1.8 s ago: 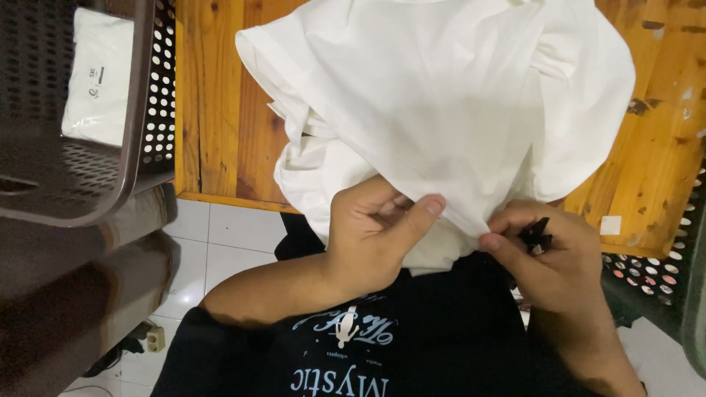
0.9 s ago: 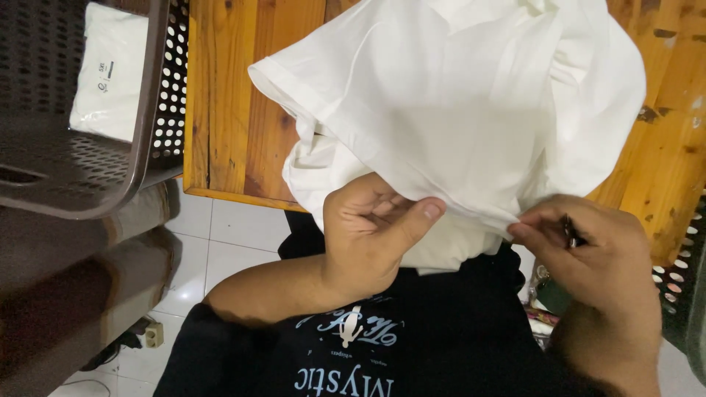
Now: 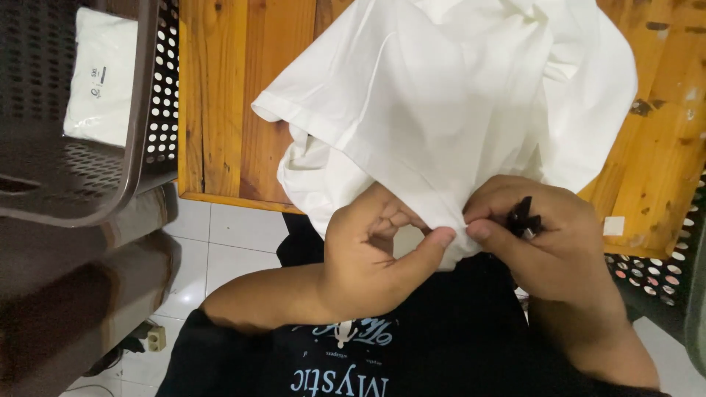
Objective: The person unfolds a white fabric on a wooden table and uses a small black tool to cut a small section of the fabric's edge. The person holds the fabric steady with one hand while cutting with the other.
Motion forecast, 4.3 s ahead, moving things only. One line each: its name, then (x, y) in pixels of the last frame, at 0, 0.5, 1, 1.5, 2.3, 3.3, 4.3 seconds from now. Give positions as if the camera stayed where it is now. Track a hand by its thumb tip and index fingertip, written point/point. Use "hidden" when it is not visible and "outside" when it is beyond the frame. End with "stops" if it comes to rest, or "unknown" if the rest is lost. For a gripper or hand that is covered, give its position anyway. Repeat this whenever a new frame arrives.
small black thread snips: (523, 219) (528, 244) (533, 244) (518, 269) (485, 247) stops
left hand: (447, 235)/(432, 217) (438, 232)/(409, 152) (441, 226)/(408, 149) (450, 241)/(411, 164) (455, 247)/(422, 189) (454, 244)/(425, 187) (455, 246)/(435, 208)
right hand: (471, 221)/(470, 228) (453, 237)/(474, 223) (478, 242)/(491, 206) (479, 259)/(499, 235) (469, 254)/(487, 241) stops

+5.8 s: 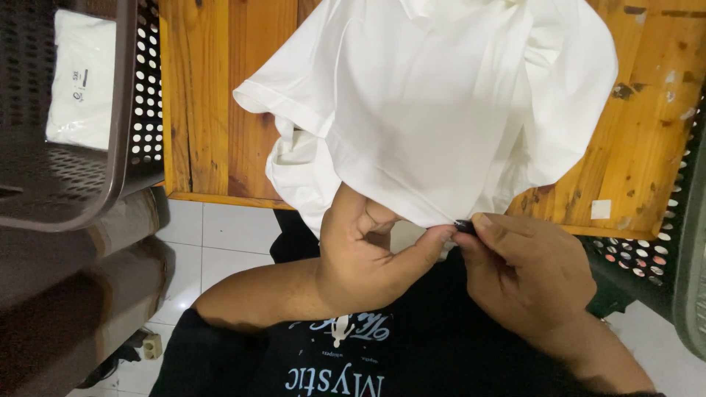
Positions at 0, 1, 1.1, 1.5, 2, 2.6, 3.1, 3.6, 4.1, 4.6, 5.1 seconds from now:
left hand: (445, 230)/(434, 208) (447, 229)/(428, 194) (446, 229)/(416, 195) (446, 231)/(425, 209) (444, 229)/(424, 204) (444, 229)/(417, 245) (446, 233)/(421, 223) (448, 233)/(421, 235) (449, 232)/(427, 230) (450, 234)/(423, 236) (447, 236)/(413, 224)

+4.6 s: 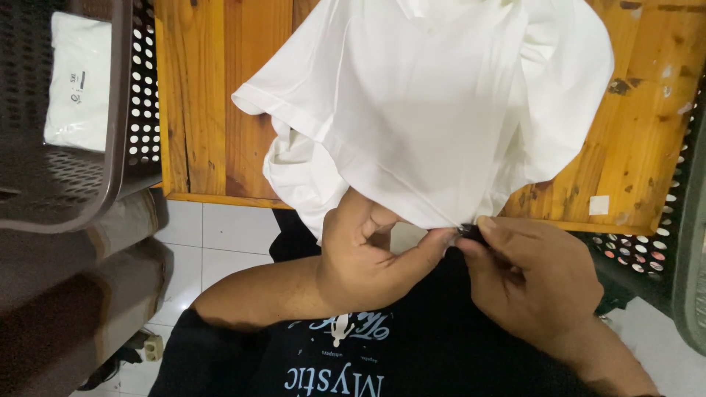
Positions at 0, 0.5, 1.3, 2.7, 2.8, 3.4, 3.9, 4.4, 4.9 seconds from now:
small black thread snips: (475, 234) (472, 233) (476, 233) (490, 235) (487, 234) (481, 233) (479, 233) (476, 234) (482, 239)
left hand: (447, 230)/(420, 232) (444, 232)/(409, 220) (446, 228)/(419, 219) (450, 228)/(452, 217) (449, 229)/(454, 231) (451, 231)/(452, 232) (453, 231)/(454, 232) (453, 231)/(454, 233) (452, 238)/(444, 232)
right hand: (463, 244)/(477, 227) (461, 242)/(478, 226) (469, 240)/(480, 229) (469, 242)/(494, 217) (466, 242)/(487, 217) (467, 240)/(488, 225) stops

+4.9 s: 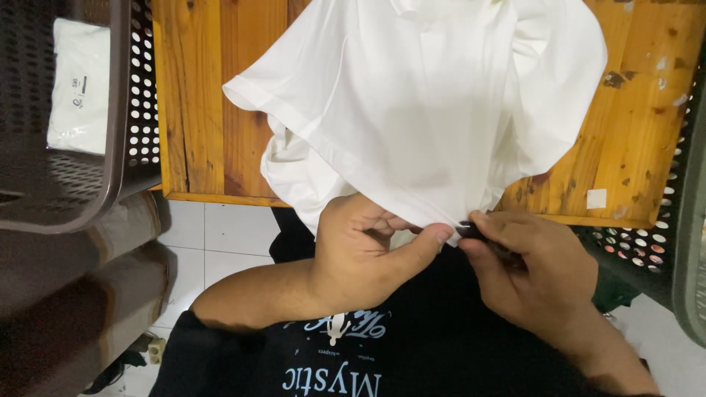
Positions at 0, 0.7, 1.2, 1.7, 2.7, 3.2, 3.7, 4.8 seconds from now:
small black thread snips: (477, 233) (479, 233) (474, 230) (472, 229) (471, 229) (472, 229) (470, 227) (498, 232)
left hand: (444, 230)/(436, 225) (445, 227)/(442, 213) (448, 225)/(436, 224) (445, 225)/(433, 228) (448, 225)/(436, 233) (450, 228)/(435, 239) (449, 227)/(430, 240) (446, 226)/(424, 236)
right hand: (463, 243)/(479, 220) (464, 240)/(477, 218) (465, 241)/(480, 220) (463, 236)/(480, 220) (462, 238)/(480, 220) (467, 238)/(482, 219) (465, 237)/(481, 222) (477, 241)/(493, 209)

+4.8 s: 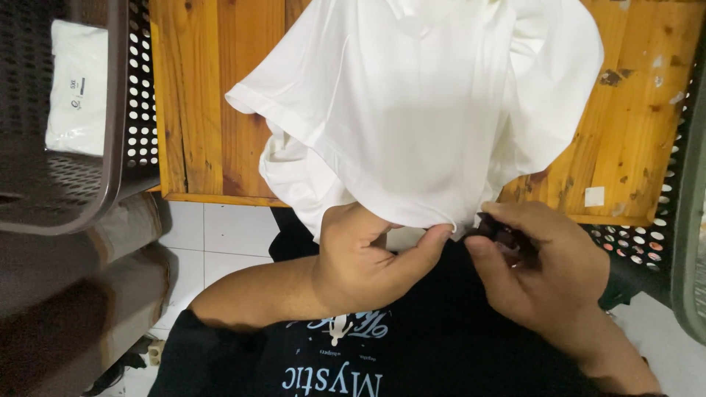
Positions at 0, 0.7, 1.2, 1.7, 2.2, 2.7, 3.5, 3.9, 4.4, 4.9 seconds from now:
small black thread snips: (495, 230) (518, 238) (488, 232) (490, 232) (485, 229) (481, 226) (472, 222) (472, 221) (467, 221) (464, 221)
left hand: (443, 224)/(421, 234) (437, 218)/(442, 207) (434, 221)/(427, 202) (432, 219)/(425, 197) (432, 217)/(423, 198) (434, 218)/(427, 199) (433, 215)/(426, 193) (434, 215)/(427, 199) stops
right hand: (474, 239)/(490, 207) (461, 224)/(476, 217) (464, 240)/(487, 214) (465, 237)/(490, 212) (460, 235)/(482, 214) (458, 234)/(477, 212) (456, 233)/(471, 211) (456, 231)/(475, 214) (461, 232)/(471, 209) (459, 231)/(470, 209)

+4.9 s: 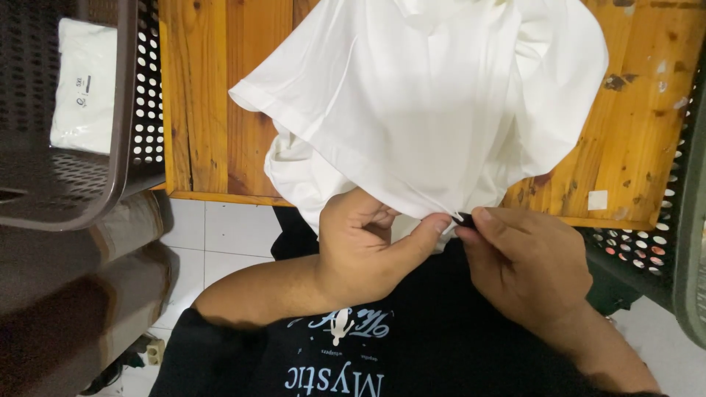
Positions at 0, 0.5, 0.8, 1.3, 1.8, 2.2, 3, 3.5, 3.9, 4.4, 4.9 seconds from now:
left hand: (440, 216)/(436, 200) (443, 216)/(436, 203) (443, 217)/(436, 204) (443, 219)/(436, 203) (442, 220)/(439, 207) (444, 220)/(440, 207) (447, 223)/(439, 212) (448, 222)/(440, 217) (448, 222)/(439, 214) (447, 227)/(439, 221) (449, 227)/(440, 224)
right hand: (464, 231)/(476, 210) (466, 231)/(475, 210) (465, 231)/(475, 212) (466, 228)/(477, 215) (467, 232)/(476, 215) (467, 231)/(477, 217) (469, 237)/(477, 215) (470, 234)/(480, 217) (470, 233)/(478, 218) (471, 238)/(480, 219) (470, 235)/(479, 224)

